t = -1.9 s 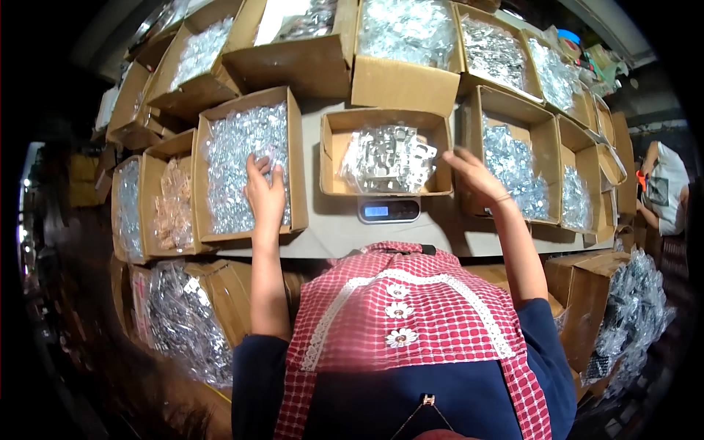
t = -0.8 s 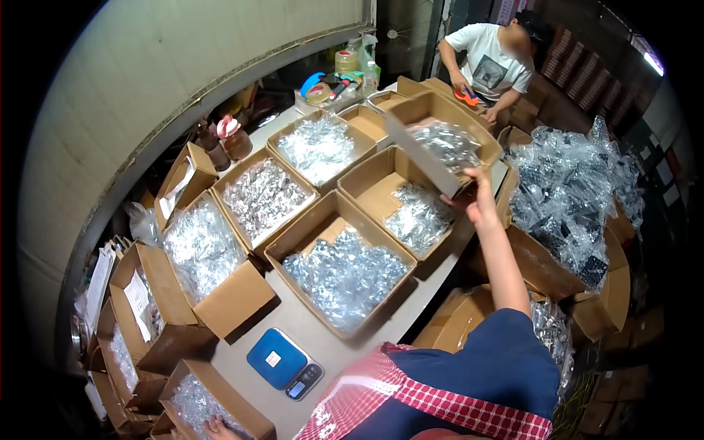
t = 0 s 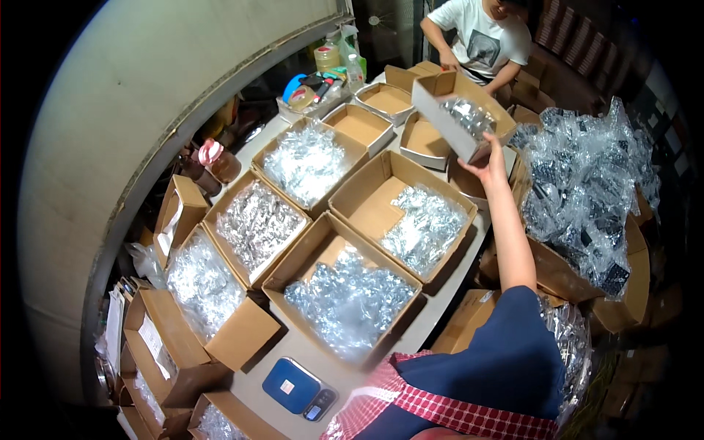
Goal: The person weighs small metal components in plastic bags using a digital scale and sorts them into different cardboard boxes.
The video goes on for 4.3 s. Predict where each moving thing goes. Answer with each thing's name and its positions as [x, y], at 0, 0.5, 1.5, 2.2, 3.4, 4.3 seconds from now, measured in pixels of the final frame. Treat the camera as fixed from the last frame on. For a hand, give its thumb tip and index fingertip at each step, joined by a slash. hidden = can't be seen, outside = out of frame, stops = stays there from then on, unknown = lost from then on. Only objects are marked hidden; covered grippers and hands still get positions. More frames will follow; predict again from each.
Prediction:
small cardboard weighing tray: [462, 117] [469, 123] [458, 97] [256, 365] [278, 393] [278, 393]
bunch of bagged metal hardware: [468, 117] [470, 122] [427, 132] stops
left hand: outside/[233, 439] outside outside [241, 439]/outside [148, 402]/[146, 400] [151, 410]/[153, 407]
right hand: [485, 134]/[481, 136] [476, 133]/[478, 139] [463, 124]/[491, 100] [298, 329]/[300, 310] [383, 307]/[373, 293] [374, 314]/[364, 300]

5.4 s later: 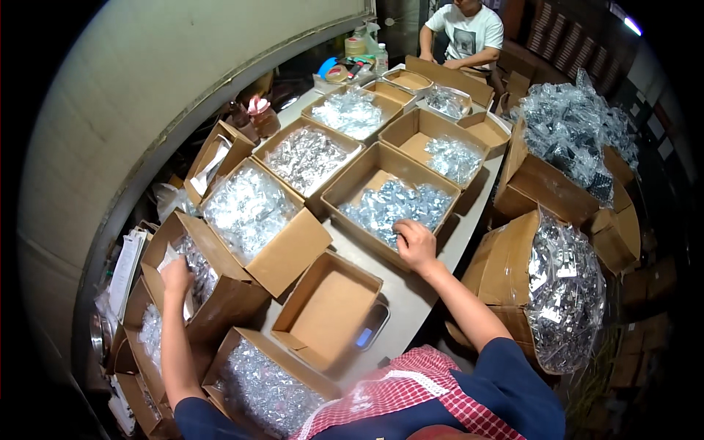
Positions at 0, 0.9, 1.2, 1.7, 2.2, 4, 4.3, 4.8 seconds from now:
handful of small clear hardware packets: [187, 277] [227, 263] [337, 309] [333, 318] stops
small bag of silver fittings: hidden hidden hidden hidden hidden hidden [355, 121] [320, 207]
left hand: [191, 269]/[183, 264] [213, 260]/[220, 265] [320, 313]/[310, 305] [272, 221]/[261, 220] [283, 159]/[283, 158] [304, 312]/[300, 304] [255, 375]/[248, 370] [276, 359]/[269, 353]
right hand: [403, 237]/[398, 231] [408, 204]/[403, 199] [405, 204]/[402, 197] [402, 203]/[401, 199] [403, 204]/[400, 201] [372, 131]/[366, 130] [347, 121]/[350, 124] [342, 171]/[340, 178]

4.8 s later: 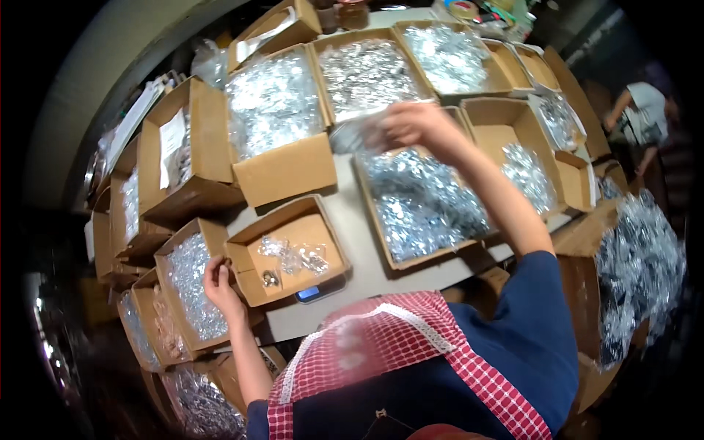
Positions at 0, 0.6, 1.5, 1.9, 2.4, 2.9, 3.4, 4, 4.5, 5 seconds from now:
small bag of silver fittings: [359, 134] [300, 256] hidden hidden hidden hidden hidden hidden hidden hidden
small bag of bluish screws: hidden hidden [434, 152] [438, 144] [285, 247] stops
small bag of silver screws: hidden hidden hidden hidden [215, 271] [173, 262] hidden hidden hidden hidden
small bag of wooden dowels: hidden hidden hidden hidden hidden hidden [159, 308] [141, 330] [137, 337] [112, 353]
small clear bag of nails: hidden hidden hidden hidden hidden hidden hidden hidden [134, 330] [119, 300]
left hand: [223, 269]/[219, 259] [218, 288]/[213, 281] [223, 286]/[211, 280] [230, 285]/[218, 278] [217, 276]/[213, 266] [165, 260]/[168, 257] [167, 299]/[163, 300] [132, 317]/[132, 320] [127, 322]/[127, 330] [104, 299]/[112, 307]
right hand: [387, 123]/[383, 128] [503, 149]/[510, 145] [436, 160]/[430, 150] [435, 143]/[442, 128] [297, 217]/[293, 200] [437, 200]/[435, 189] [443, 186]/[450, 172] [464, 180]/[479, 169] [465, 180]/[480, 171] [437, 199]/[443, 186]

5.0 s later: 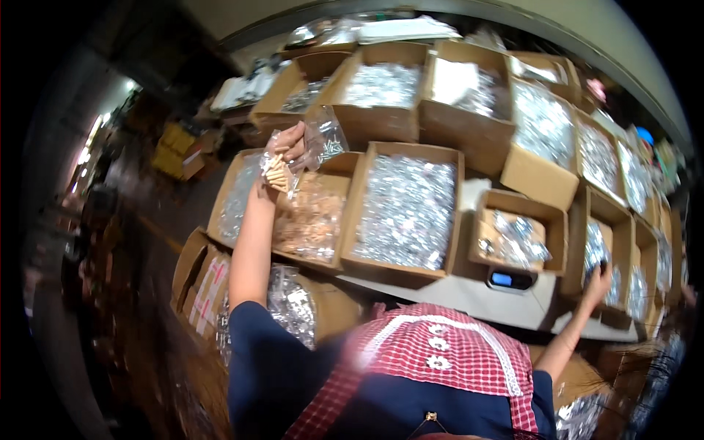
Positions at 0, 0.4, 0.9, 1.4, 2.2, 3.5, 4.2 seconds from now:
small bag of wooden dowels: [276, 173] [505, 223] [533, 255] stops
small clear bag of nails: [324, 139] [504, 208] hidden hidden hidden hidden hidden
clear bag of metal hinges: hidden hidden hidden hidden hidden [199, 376] [233, 387]
clear bag of metal hinge plates: hidden hidden hidden hidden hidden [199, 382] [219, 395]
left hand: [299, 121]/[305, 136] [516, 187]/[507, 204] [344, 230]/[341, 215] [265, 292]/[267, 277] [229, 343]/[232, 330] [211, 381]/[212, 379] [194, 394]/[198, 377]
right hand: [600, 265]/[604, 260] [592, 262]/[596, 254] [590, 286]/[595, 276] [505, 335]/[508, 327] [447, 405]/[452, 403] [439, 368]/[439, 367] [422, 355]/[424, 351]

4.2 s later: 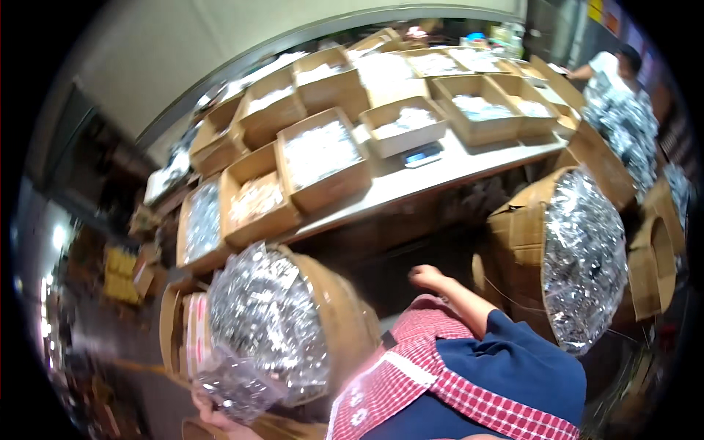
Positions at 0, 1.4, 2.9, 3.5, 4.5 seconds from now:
clear bag of metal hinges: [244, 385] [451, 147] [393, 114] [401, 110] hidden
clear bag of metal hinge plates: [229, 392] [432, 175] [323, 180] [385, 133] [398, 130]
left hand: [199, 399]/[197, 374] [434, 147]/[438, 141] [318, 169]/[318, 168] [367, 116]/[364, 116] [358, 146]/[342, 148]
right hand: [411, 279]/[411, 278] [460, 148]/[449, 142] [417, 100]/[403, 99] [474, 115]/[469, 111] [473, 102]/[464, 97]

